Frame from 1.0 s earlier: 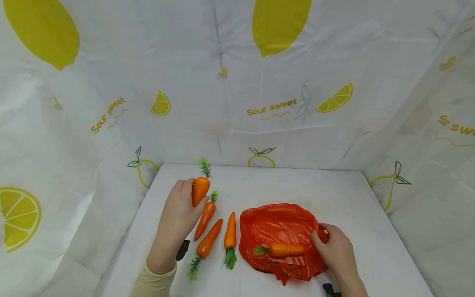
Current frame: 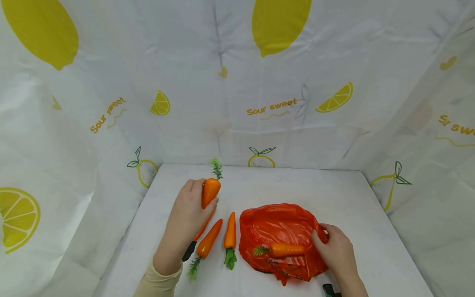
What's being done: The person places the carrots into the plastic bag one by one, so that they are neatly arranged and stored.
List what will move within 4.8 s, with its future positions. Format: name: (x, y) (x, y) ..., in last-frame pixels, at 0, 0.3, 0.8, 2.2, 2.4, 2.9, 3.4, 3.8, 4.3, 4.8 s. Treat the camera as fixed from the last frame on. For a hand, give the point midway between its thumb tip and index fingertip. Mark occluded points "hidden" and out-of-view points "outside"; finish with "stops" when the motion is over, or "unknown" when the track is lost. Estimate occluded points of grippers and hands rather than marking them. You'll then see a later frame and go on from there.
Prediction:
orange toy carrot with bushy green top: (209, 191) (214, 193) (219, 195) (240, 199) (244, 201) (253, 206) (262, 212) (268, 218) (272, 220) (276, 223)
left hand: (216, 193) (221, 195) (226, 196) (246, 203) (250, 204) (258, 209) (266, 216) (273, 221) (276, 224) (280, 228)

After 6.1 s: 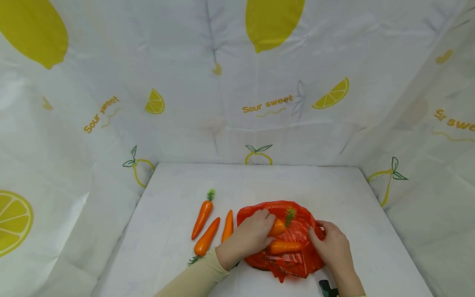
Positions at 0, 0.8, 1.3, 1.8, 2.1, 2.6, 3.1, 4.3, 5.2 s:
orange toy carrot with bushy green top: (277, 228) (278, 231) (279, 230) (278, 231) (278, 232) (278, 233) (277, 233) (270, 235) (270, 235)
left hand: (280, 233) (281, 237) (282, 236) (281, 237) (281, 238) (280, 239) (280, 238) (271, 212) (238, 198)

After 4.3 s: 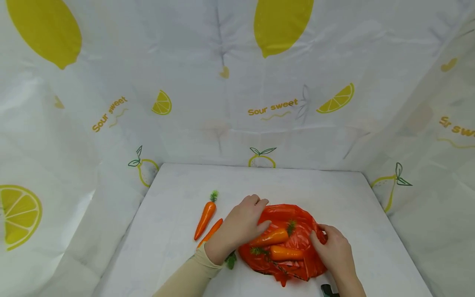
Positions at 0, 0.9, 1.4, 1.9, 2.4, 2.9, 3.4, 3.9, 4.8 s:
slim orange toy carrot with light green top: (206, 218) (206, 218) (206, 218) (206, 218) (206, 218) (206, 218) (206, 218) (206, 218) (210, 209)
left hand: (274, 214) (242, 200) (227, 200) (215, 201) (211, 204) (207, 207) (207, 210) (206, 212) (215, 214)

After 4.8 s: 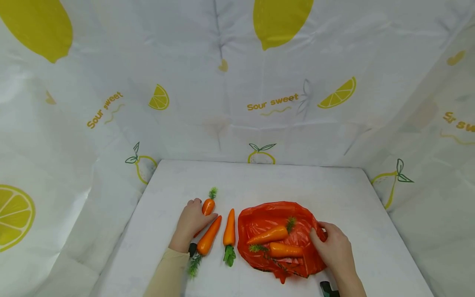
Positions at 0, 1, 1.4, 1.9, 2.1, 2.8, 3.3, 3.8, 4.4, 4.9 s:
slim orange toy carrot with light green top: (207, 209) (207, 208) (202, 205) (197, 202) (197, 200) (197, 199) (197, 199) (200, 199) (206, 201) (215, 204)
left hand: (213, 212) (211, 215) (207, 211) (202, 204) (202, 202) (204, 199) (205, 198) (207, 198) (213, 199) (221, 201)

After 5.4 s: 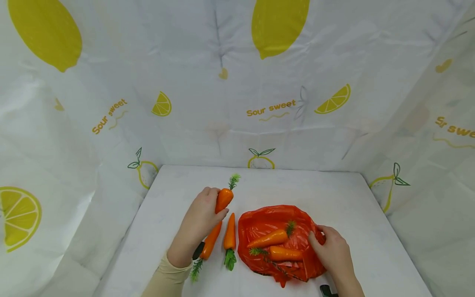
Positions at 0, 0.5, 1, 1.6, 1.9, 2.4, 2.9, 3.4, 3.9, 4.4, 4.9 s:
slim orange toy carrot with light green top: (223, 200) (229, 202) (236, 204) (247, 207) (252, 209) (258, 212) (266, 216) (272, 221) (276, 224) (277, 226) (278, 228)
left hand: (229, 204) (235, 206) (242, 208) (252, 212) (256, 215) (262, 218) (268, 224) (274, 228) (276, 231) (278, 232) (279, 234)

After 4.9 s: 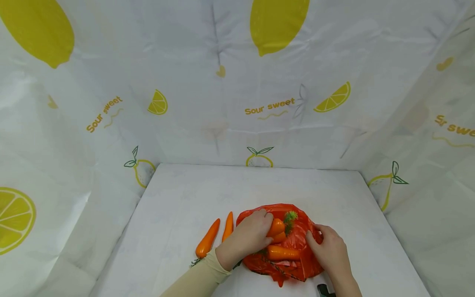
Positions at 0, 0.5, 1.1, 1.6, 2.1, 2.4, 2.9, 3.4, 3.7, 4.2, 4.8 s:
slim orange toy carrot with light green top: (276, 228) (276, 230) (278, 233) (278, 234) (279, 235) (280, 236) (281, 242) stops
left hand: (277, 233) (278, 235) (280, 239) (280, 242) (280, 243) (280, 242) (281, 241) (280, 237) (276, 230) (261, 217) (236, 210)

